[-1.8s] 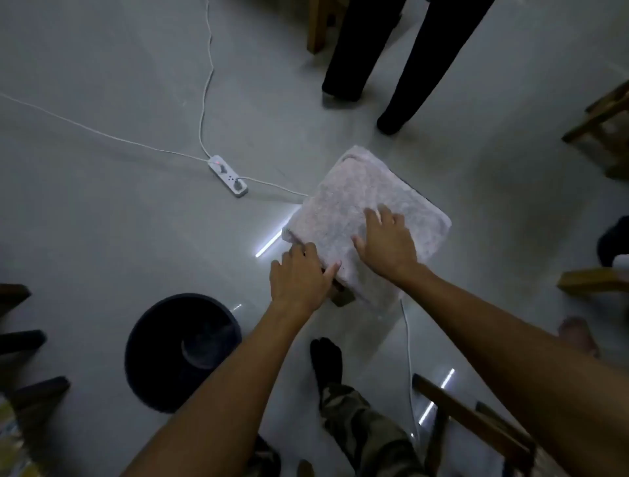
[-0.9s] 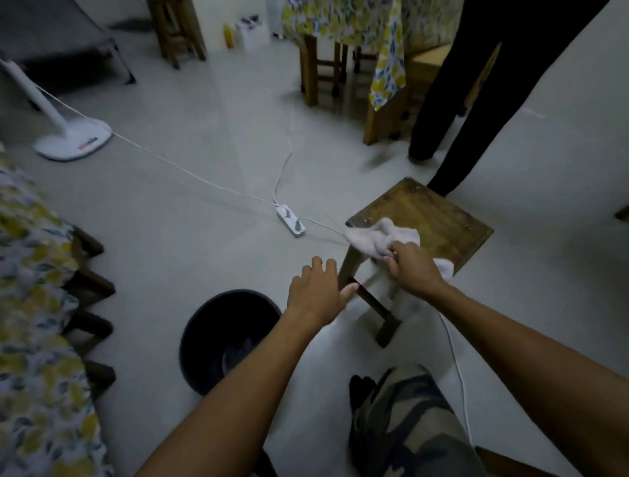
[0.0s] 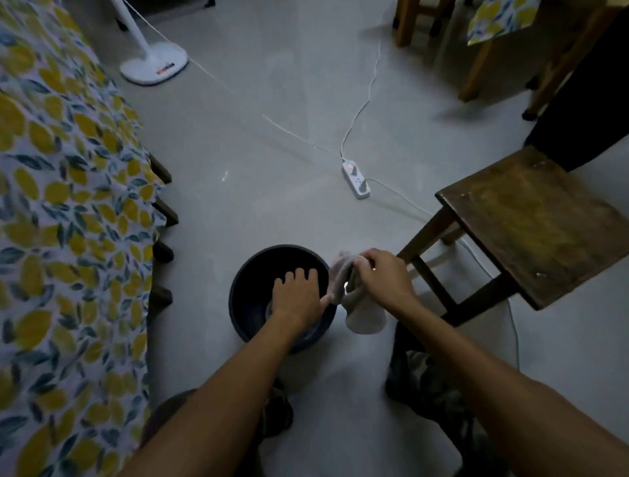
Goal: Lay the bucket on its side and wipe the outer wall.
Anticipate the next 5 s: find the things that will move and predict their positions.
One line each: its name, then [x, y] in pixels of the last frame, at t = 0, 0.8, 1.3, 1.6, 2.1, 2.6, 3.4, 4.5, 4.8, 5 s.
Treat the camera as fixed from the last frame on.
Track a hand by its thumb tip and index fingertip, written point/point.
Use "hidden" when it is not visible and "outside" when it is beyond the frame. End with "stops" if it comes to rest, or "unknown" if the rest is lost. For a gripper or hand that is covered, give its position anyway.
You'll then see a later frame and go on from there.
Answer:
pale pink towel: [356, 293] [369, 258] [358, 283] [321, 285] [311, 284] [323, 284] [323, 283] [312, 291] [315, 285] [332, 286]
black plastic bucket: [282, 298] [290, 279] [314, 299] [315, 294] [313, 292] [314, 292] [312, 290] [312, 295] [309, 295] [314, 291]
left hand: [332, 291]/[311, 277] [292, 267]/[289, 265] [287, 283]/[284, 274] [302, 319]/[286, 261] [300, 309]/[283, 264] [299, 316]/[282, 259] [300, 316]/[281, 259] [307, 327]/[281, 272] [306, 329]/[280, 274] [307, 327]/[284, 271]
right hand: [362, 257]/[356, 262] [385, 233]/[379, 234] [367, 265]/[361, 264] [325, 283]/[321, 280] [289, 286]/[295, 266] [305, 303]/[307, 282] [312, 251]/[315, 253] [294, 293]/[288, 271] [299, 245]/[302, 252] [322, 256]/[329, 253]

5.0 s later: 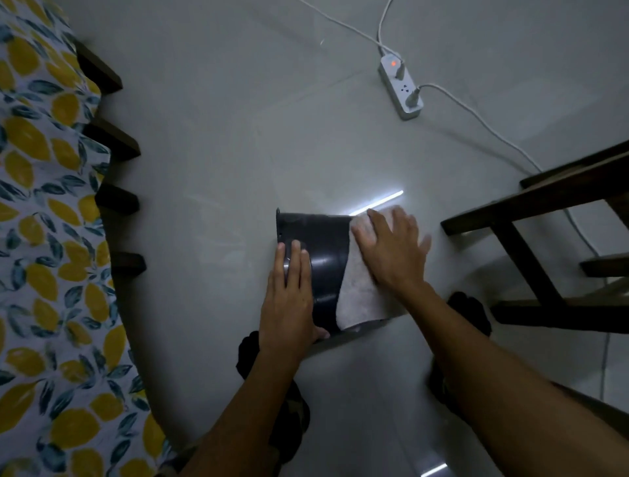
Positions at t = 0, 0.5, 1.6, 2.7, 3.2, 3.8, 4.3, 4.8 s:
pale pink towel: [374, 270] [384, 276] [363, 285] [355, 281] [370, 293] [380, 263] [404, 276] [360, 283]
black plastic bucket: [342, 270] [349, 252] [343, 275] [340, 271] [338, 267] [331, 249] [335, 273] [337, 296]
left hand: [338, 335]/[301, 250] [347, 267]/[295, 206] [335, 314]/[308, 221] [332, 302]/[304, 214] [329, 300]/[303, 211] [325, 292]/[302, 208] [327, 281]/[284, 221] [346, 335]/[289, 251]
right hand: [361, 225]/[368, 216] [416, 227]/[415, 220] [359, 238]/[368, 219] [336, 237]/[336, 220] [345, 309]/[347, 276] [409, 196]/[400, 209] [427, 255]/[411, 243] [301, 289]/[300, 257]

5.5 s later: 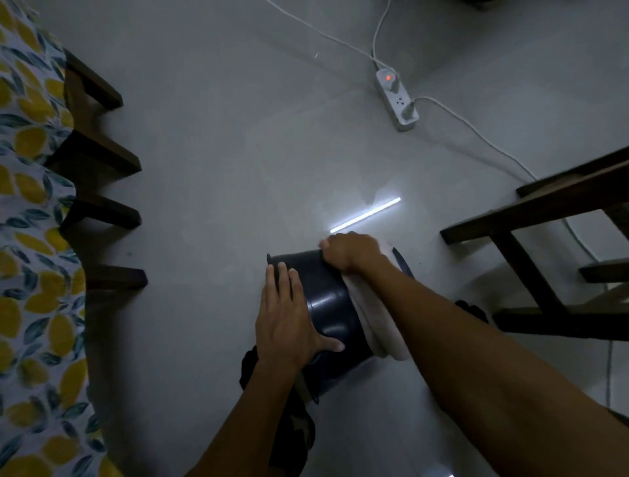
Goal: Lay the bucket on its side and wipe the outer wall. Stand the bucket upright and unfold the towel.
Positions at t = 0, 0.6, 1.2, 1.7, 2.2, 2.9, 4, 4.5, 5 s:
pale pink towel: [378, 303] [399, 283] [385, 290] [391, 303] [410, 315] [404, 292] hidden hidden hidden
black plastic bucket: [339, 315] [338, 307] [336, 311] [336, 309] [336, 308] [282, 273] [290, 363] stops
left hand: [349, 344]/[288, 265] [345, 332]/[286, 254] [347, 342]/[287, 263] [344, 335]/[290, 256] [343, 335]/[294, 259] [352, 322]/[361, 301] unknown
right hand: [324, 242]/[331, 249] [336, 249]/[338, 255] [326, 286]/[326, 273] [343, 238]/[348, 244] [420, 246]/[418, 253] [404, 259]/[415, 246] unknown

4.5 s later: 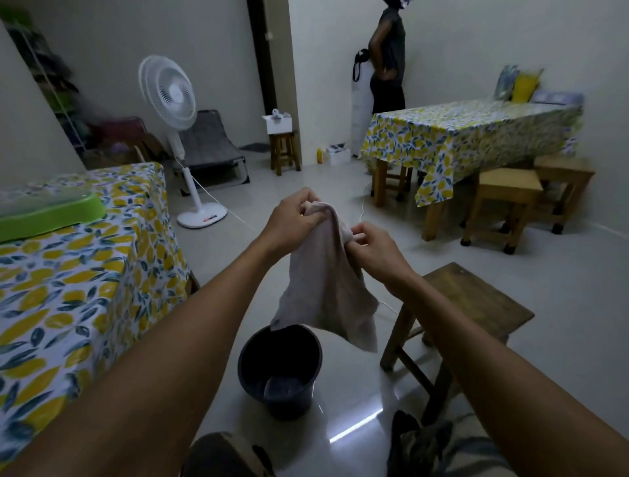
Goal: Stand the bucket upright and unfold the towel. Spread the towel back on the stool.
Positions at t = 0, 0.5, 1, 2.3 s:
pale pink towel: [324, 280] [326, 277] [344, 278] [456, 295]
left hand: [326, 207]/[322, 211] [327, 188]/[323, 190] [312, 213]/[305, 213] [436, 232]/[435, 227]
right hand: [347, 240]/[344, 240] [335, 290]/[343, 280] [413, 250]/[412, 254] [527, 280]/[526, 286]

